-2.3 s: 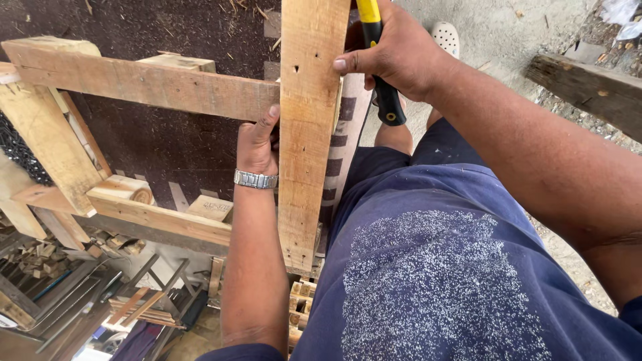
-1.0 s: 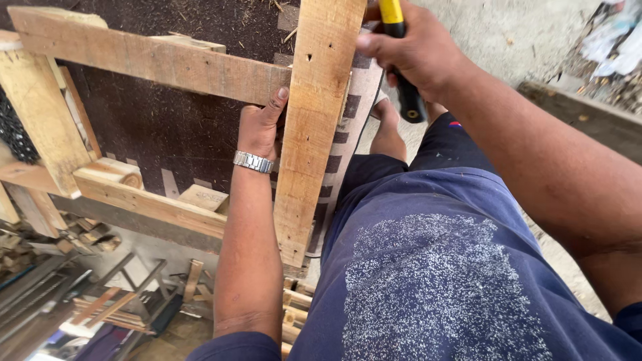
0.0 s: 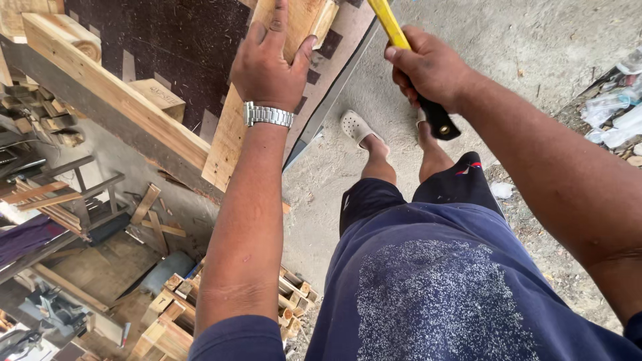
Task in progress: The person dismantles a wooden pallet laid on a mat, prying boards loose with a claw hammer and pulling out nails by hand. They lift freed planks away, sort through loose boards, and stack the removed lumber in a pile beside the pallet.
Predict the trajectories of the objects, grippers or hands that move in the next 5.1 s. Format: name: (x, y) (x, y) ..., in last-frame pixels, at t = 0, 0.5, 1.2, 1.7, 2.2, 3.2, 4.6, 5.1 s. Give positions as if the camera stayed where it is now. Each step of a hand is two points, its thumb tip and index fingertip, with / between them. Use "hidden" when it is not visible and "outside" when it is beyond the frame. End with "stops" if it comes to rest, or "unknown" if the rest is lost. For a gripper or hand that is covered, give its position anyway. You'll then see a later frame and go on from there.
yellow and black claw hammer: (398, 42) (395, 37) (502, 154) (506, 213) (487, 201) (516, 129) (533, 154) (528, 121)
bunch of dark nails: hidden hidden (245, 201) (334, 270) (331, 267) (356, 204) hidden hidden
left hand: (313, 39)/outside (309, 39)/(281, 1) (229, 185)/(238, 188) (327, 260)/(334, 256) (324, 253)/(330, 254) (349, 193)/(351, 189) (251, 24)/(245, 30) (283, 29)/(280, 42)
right hand: (389, 54)/(393, 58) (386, 51)/(391, 59) (488, 159)/(496, 163) (494, 220)/(501, 221) (477, 205)/(485, 199) (515, 142)/(517, 130) (527, 163)/(526, 148) (523, 132)/(526, 115)

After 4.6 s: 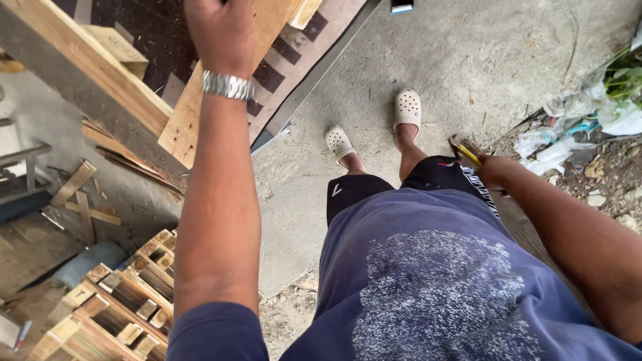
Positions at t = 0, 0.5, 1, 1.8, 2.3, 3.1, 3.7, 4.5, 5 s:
yellow and black claw hammer: (480, 164) (480, 132) (478, 139) (451, 44) outside outside outside outside outside
left hand: outside (273, 0)/(267, 14) unknown
right hand: (474, 172)/(475, 159) (475, 141)/(478, 128) (476, 149)/(478, 136) (443, 64)/(447, 45) (398, 18)/outside outside (412, 1)/outside outside (393, 9)/(412, 4)

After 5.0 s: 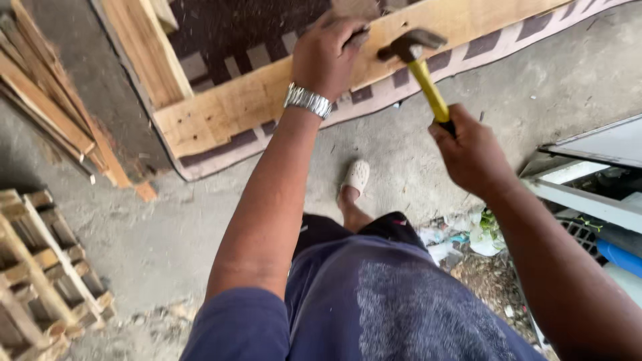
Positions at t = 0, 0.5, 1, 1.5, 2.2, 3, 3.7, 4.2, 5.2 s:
yellow and black claw hammer: (439, 112) (451, 82) (430, 79) (591, 108) (419, 85) outside outside hidden outside
wooden pallet frame: (356, 15) (356, 15) (356, 15) (356, 15) (356, 15) outside hidden hidden outside
left hand: (364, 32)/(361, 27) (364, 34)/(359, 31) (306, 11)/(313, 21) (296, 9)/(308, 26) (294, 9)/(308, 11) (313, 95)/(319, 111) outside unknown
right hand: (436, 129)/(445, 131) (445, 97)/(454, 92) (430, 103)/(438, 107) (440, 90)/(447, 99) (425, 94)/(436, 88) outside outside unknown

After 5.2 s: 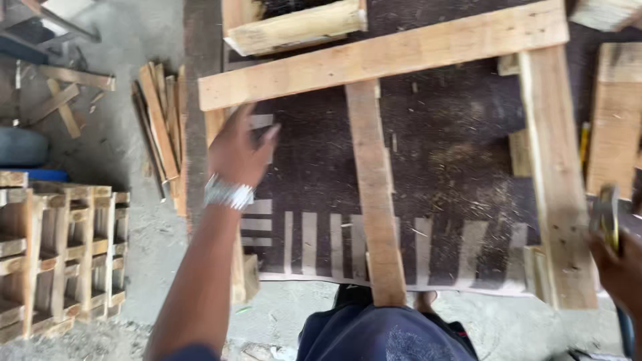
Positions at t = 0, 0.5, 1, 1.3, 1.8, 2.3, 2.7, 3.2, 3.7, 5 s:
yellow and black claw hammer: (612, 241) (592, 224) (637, 212) outside stops
wooden pallet frame: (373, 180) (367, 157) (371, 153) stops
pale greenish plank with a dark knot: hidden hidden outside outside outside (589, 140) (364, 239) (348, 257) (384, 263) (432, 270)
left hand: (282, 139)/(251, 113) (238, 214)/(221, 220) (253, 190)/(242, 191) (313, 223)/(312, 215) (442, 289)/(444, 281) (421, 236)/(399, 222) (275, 275)/(247, 280) (240, 272)/(213, 261) (367, 294)/(353, 236) (514, 300)/(518, 242)
right hand: (584, 229)/(583, 229) (565, 224)/(570, 221) (618, 210)/(641, 199) outside outside outside (481, 263)/(457, 220) (492, 298)/(470, 233) (565, 323)/(589, 255) (564, 300)/(574, 259)

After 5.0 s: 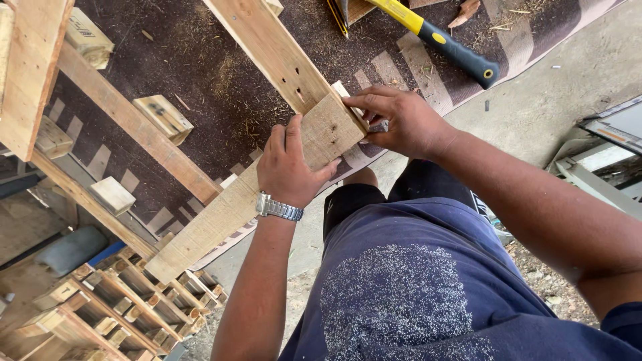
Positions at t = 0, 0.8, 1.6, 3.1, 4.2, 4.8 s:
pale greenish plank with a dark knot: (251, 191) (252, 190) (253, 184) outside stops
left hand: (338, 166)/(296, 115) (339, 167)/(299, 115) (298, 182)/(247, 142) (300, 210)/(290, 194) (310, 223)/(303, 206) (309, 227)/(304, 212)
right hand: (368, 140)/(343, 97) (371, 141)/(345, 98) (431, 71)/(426, 16) outside outside outside

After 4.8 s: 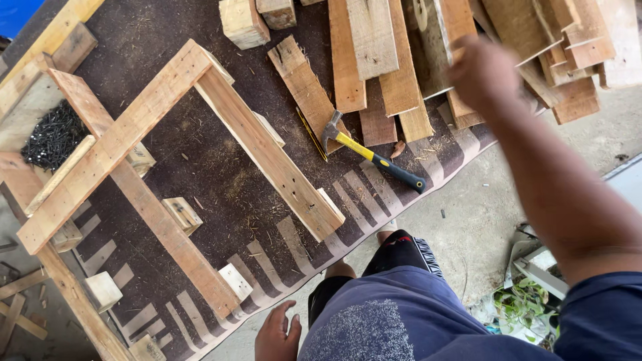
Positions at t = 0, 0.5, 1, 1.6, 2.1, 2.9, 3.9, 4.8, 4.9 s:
orange plank with a rough bark edge: (458, 30) (458, 30) (390, 64) (109, 286) (87, 217) outside (15, 182) outside outside
dark grey plank with a pale knot: (429, 40) (426, 23) (401, 39) hidden hidden hidden hidden hidden hidden
left hand: (298, 317)/(293, 303) (301, 306)/(295, 291) (296, 296)/(290, 279) (219, 302)/(221, 294) (104, 224)/(118, 226) unknown
right hand: (452, 71)/(458, 51) (428, 124)/(430, 93) (448, 123)/(437, 71) (276, 192)/(256, 167) (262, 204)/(256, 187) (125, 207)/(132, 215) (154, 151)/(168, 162) outside outside

